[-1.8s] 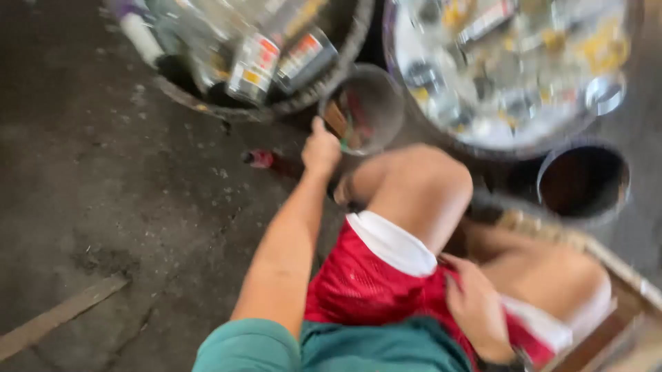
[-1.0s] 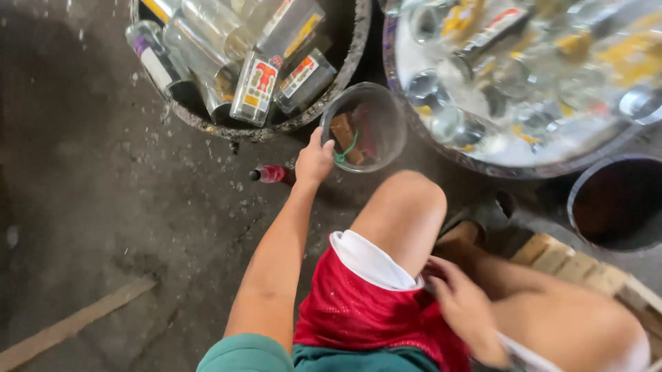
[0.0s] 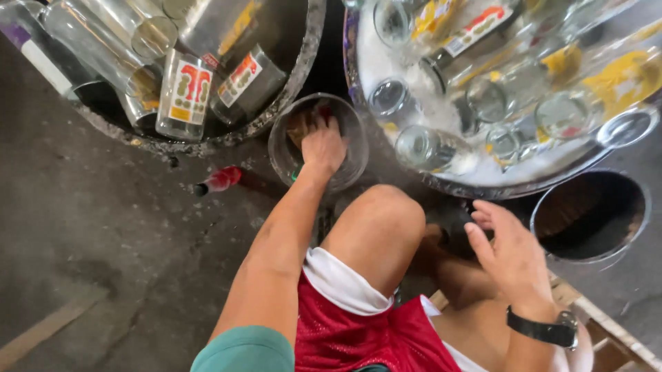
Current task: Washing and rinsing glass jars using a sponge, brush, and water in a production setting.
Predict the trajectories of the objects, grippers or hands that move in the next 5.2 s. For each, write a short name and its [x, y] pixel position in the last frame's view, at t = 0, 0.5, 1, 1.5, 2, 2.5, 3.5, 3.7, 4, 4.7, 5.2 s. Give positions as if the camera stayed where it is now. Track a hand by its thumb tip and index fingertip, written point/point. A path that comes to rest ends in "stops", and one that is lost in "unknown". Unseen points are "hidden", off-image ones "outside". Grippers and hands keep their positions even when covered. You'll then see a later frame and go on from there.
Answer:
red scrub brush: hidden hidden hidden [199, 59] [232, 96] stops
yellow and green sponge: hidden hidden hidden [327, 167] [340, 154] [348, 147] [358, 58] stops
left hand: [347, 138]/[331, 121] [329, 150]/[322, 131] [346, 149]/[324, 131] [207, 107]/[188, 85] [341, 144]/[340, 142] [336, 141]/[335, 142] [350, 88]/[343, 85] [326, 144]/[324, 136] [351, 142]/[347, 150] [329, 154]/[328, 138] [235, 115]/[293, 122]
right hand: [472, 228]/[477, 204] [475, 227]/[481, 201] [481, 238]/[488, 212] [475, 243]/[481, 217] [458, 245]/[462, 217] [484, 236]/[490, 205] [474, 245]/[480, 215] [468, 248]/[474, 217] [462, 248]/[470, 217] [516, 207]/[524, 191] [490, 228]/[501, 198]

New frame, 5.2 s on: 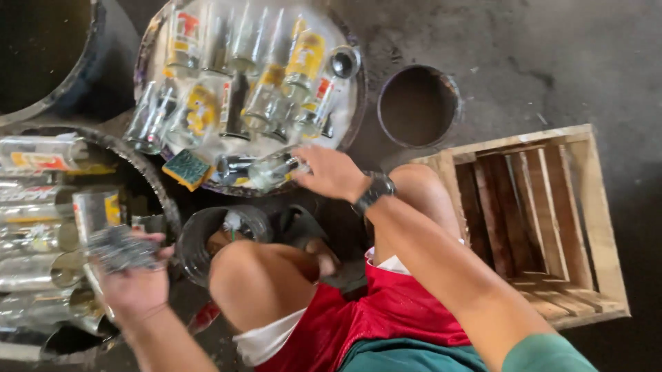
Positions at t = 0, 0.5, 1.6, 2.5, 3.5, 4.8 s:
steel wool scourer: [124, 249] [216, 165] [227, 123] [309, 143] [296, 59] [326, 62]
clear glass jar: [303, 64] [305, 57] [376, 38] [417, 34] [335, 93] [337, 72]
left hand: [89, 254]/[126, 230] [183, 160]/[209, 149] [213, 125]/[224, 116] [320, 156]/[322, 153] [309, 72]/[308, 59] [304, 60]/[317, 55]
right hand: [294, 175]/[293, 155] [294, 72]/[317, 73] [399, 47]/[359, 52] [447, 25]/[412, 36] [334, 74]/[325, 88] [353, 60]/[354, 66]

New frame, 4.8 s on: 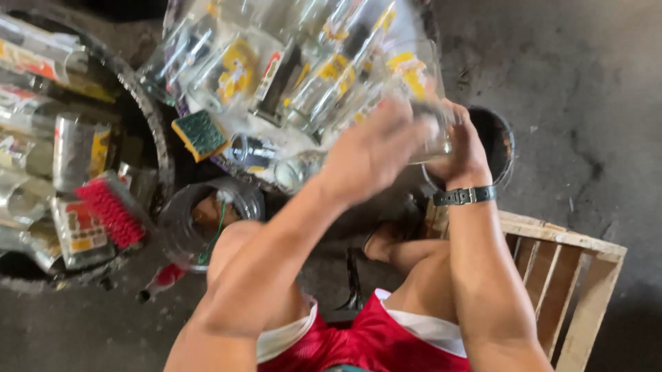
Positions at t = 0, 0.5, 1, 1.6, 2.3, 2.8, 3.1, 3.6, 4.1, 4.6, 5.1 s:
steel wool scourer: [424, 119] [390, 70] [401, 96] [392, 83] [398, 94] [391, 74] [397, 74] [372, 54] [399, 52] [416, 108] [405, 81]
clear glass jar: [414, 101] [411, 104] [422, 109] [415, 96] [415, 93] [414, 94] [427, 92] [423, 93] [422, 86] [406, 104] [429, 82]
left hand: [399, 104]/[418, 107] [373, 74]/[364, 98] [397, 107]/[405, 94] [393, 106]/[400, 78] [408, 99]/[395, 68] [399, 85]/[401, 65] [399, 86]/[401, 61] [377, 76]/[379, 43] [397, 86]/[403, 54] [402, 118]/[411, 102] [418, 98]/[414, 75]
right hand: [443, 105]/[439, 109] [429, 110]/[425, 77] [433, 105]/[431, 67] [427, 105]/[433, 65] [422, 104]/[429, 54] [401, 108]/[440, 52] [435, 107]/[438, 66] [447, 110]/[421, 84] [450, 87]/[447, 63] [433, 96]/[429, 61] [452, 89]/[435, 78]

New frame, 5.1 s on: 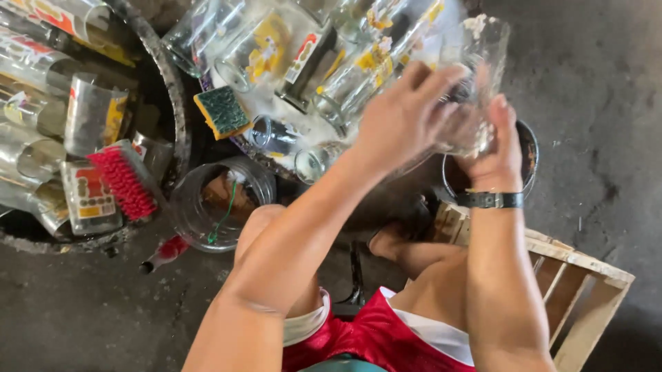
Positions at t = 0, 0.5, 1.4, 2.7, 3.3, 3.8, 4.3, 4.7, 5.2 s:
yellow and green sponge: [222, 112] [222, 112] [222, 112] [222, 112] [222, 112] [222, 112] [221, 108] [244, 101] [457, 108]
steel wool scourer: [455, 86] [470, 118] [486, 145] [490, 120] [456, 82] [371, 142] hidden hidden hidden
clear glass jar: [471, 88] [479, 95] [500, 96] [492, 98] [516, 100] [522, 114] [529, 108] [496, 102] [565, 117]
left hand: [465, 106]/[466, 82] [462, 118]/[475, 103] [476, 155]/[488, 132] [492, 142]/[493, 111] [446, 106]/[461, 96] [381, 171]/[384, 169] [218, 117]/[217, 95] [232, 122]/[225, 122] [418, 123]/[415, 118]
right hand: [496, 99]/[477, 84] [516, 100]/[484, 85] [543, 96]/[478, 74] [537, 91]/[474, 72] [559, 101]/[528, 83] [556, 106]/[535, 104] [577, 109]/[528, 92] [541, 105]/[494, 74] [618, 109]/[588, 94]

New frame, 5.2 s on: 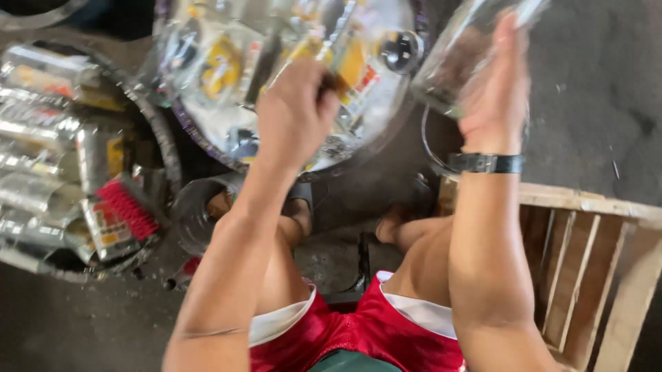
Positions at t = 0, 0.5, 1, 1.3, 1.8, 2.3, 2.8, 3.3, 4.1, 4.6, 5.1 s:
yellow and green sponge: [346, 68] [389, 89] [390, 94] [376, 56] [362, 61] [358, 29] [365, 20] [363, 45] [391, 68] [386, 71] [384, 56]
clear glass jar: [476, 50] [544, 48] [497, 36] [423, 46] [371, 67] [376, 69] [373, 59] [380, 77] [386, 61] [393, 51] [405, 50]
left hand: [328, 94]/[322, 90] [386, 124]/[389, 109] [377, 100]/[378, 91] [362, 85]/[360, 59] [340, 88]/[365, 48] [328, 62]/[348, 20] [334, 63]/[350, 17] [340, 78]/[362, 51] [342, 92]/[368, 49] [355, 99]/[360, 50] [358, 90]/[385, 67]
right hand: [510, 24]/[499, 20] [619, 17]/[577, 11] [543, 8]/[501, 12] [449, 26]/[415, 37] [387, 37]/[374, 34] [396, 49]/[378, 51] [400, 35]/[365, 26] [407, 46]/[368, 41] [424, 38]/[358, 36] [415, 24]/[372, 24] [430, 33]/[389, 35]

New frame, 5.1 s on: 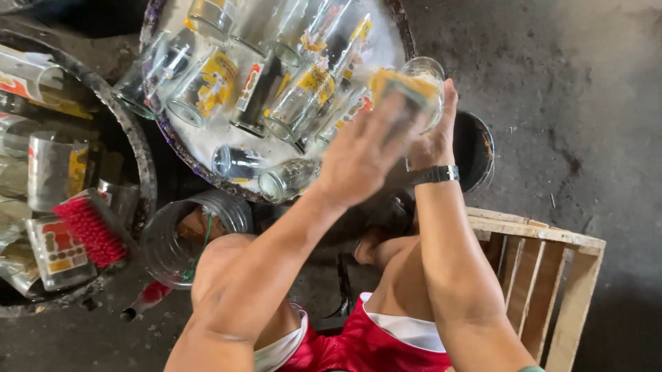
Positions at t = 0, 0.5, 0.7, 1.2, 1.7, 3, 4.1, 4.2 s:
yellow and green sponge: [403, 99] [284, 74] [219, 83] [234, 122] stops
clear glass jar: [420, 95] [402, 90] [382, 99] [350, 122] [422, 94] [442, 123] [430, 119] [422, 117]
green-handled bottle brush: hidden hidden hidden [196, 249] [196, 249] [179, 177] [161, 187] [193, 183]
left hand: [385, 129]/[416, 113] [249, 91]/[253, 87] [213, 114]/[216, 100] [338, 112]/[308, 84] [431, 150]/[389, 90] [154, 207]/[164, 215] [119, 222]/[125, 229] [136, 236]/[153, 211]
right hand: [446, 84]/[405, 79] [434, 89]/[389, 79] [418, 99]/[378, 95] [381, 108]/[361, 106] [413, 118]/[420, 130] [470, 120]/[431, 98] [471, 103]/[431, 93] [465, 101]/[429, 93]

